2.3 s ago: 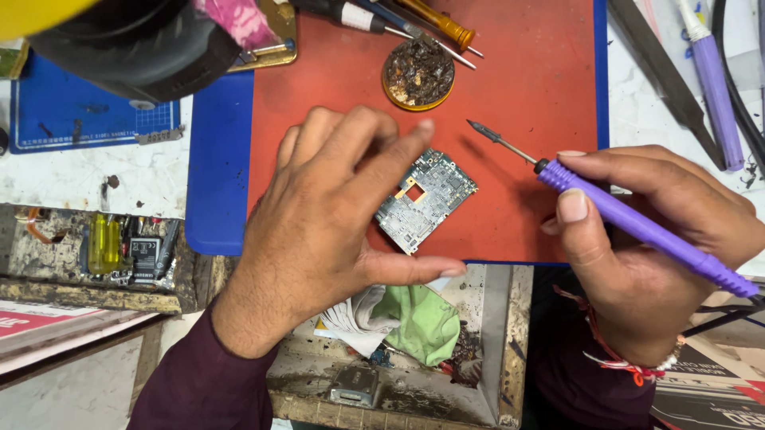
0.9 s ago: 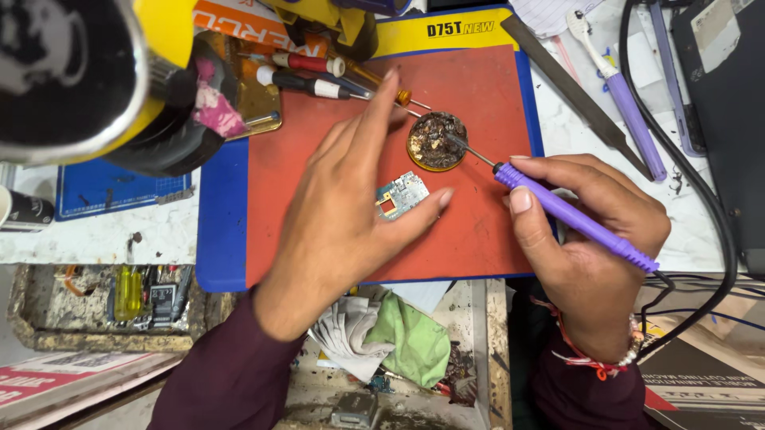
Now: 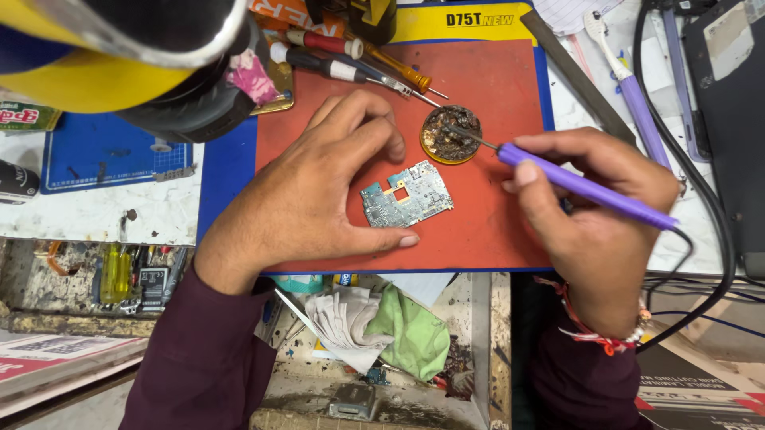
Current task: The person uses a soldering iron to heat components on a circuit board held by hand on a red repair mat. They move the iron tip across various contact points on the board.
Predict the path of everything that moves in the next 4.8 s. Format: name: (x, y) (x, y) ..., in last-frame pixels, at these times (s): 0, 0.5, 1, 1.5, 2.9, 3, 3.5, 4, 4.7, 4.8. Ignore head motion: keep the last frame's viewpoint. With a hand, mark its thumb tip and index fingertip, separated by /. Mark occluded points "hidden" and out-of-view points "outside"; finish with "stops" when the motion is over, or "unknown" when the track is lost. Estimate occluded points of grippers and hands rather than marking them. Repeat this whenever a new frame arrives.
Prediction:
purple soldering iron: (569, 180) (603, 243) (586, 242) stops
left hand: (408, 243)/(393, 163) (397, 247)/(416, 178) (398, 235)/(419, 182) (404, 234)/(419, 182) stops
right hand: (523, 160)/(525, 141) (558, 233)/(552, 211) (542, 230)/(539, 208) (538, 231)/(536, 213) (539, 232)/(536, 211) (538, 232)/(538, 211) (537, 233)/(539, 213) stops

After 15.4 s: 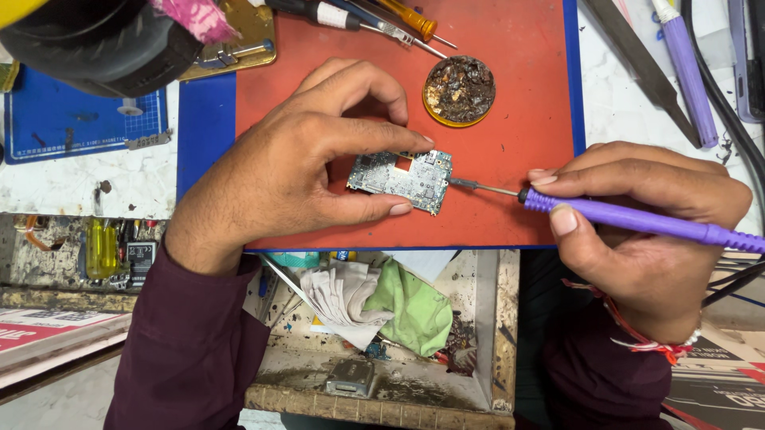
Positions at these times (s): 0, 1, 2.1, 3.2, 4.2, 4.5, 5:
purple soldering iron: (613, 215) (619, 188) (612, 217) stops
right hand: (558, 201)/(559, 175) (571, 155)/(576, 150) (554, 200)/(551, 175) stops

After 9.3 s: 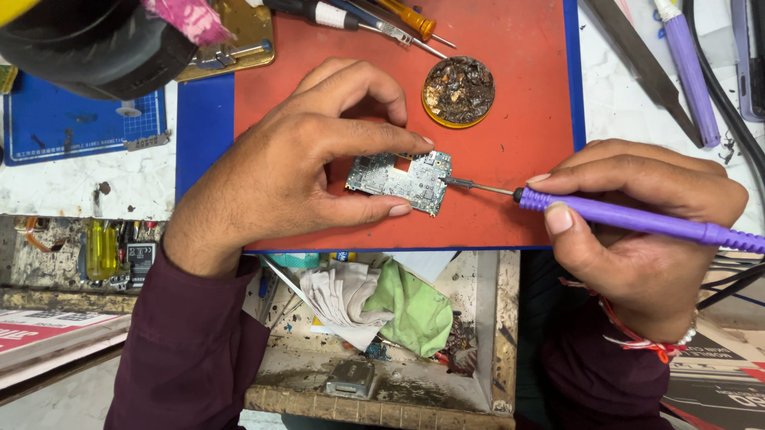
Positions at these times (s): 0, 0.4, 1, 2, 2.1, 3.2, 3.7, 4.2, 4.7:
purple soldering iron: (608, 214) (626, 195) (607, 113) (588, 126) (570, 131) (573, 119) (580, 118) (605, 214) (593, 217)
small circuit board: (399, 180) (398, 177) (394, 176) (389, 177) (388, 176) (392, 173) (392, 172) (391, 167) (391, 165)
left hand: (397, 210)/(420, 155) (395, 210)/(416, 151) (390, 213)/(412, 151) (386, 212)/(405, 153) stops
right hand: (549, 198)/(548, 173) (566, 178)/(564, 159) (525, 100)/(523, 85) (535, 103)/(525, 90) (518, 113)/(514, 88) (510, 106)/(508, 87) (523, 102)/(519, 91) (547, 186)/(542, 183) (531, 190)/(532, 184)

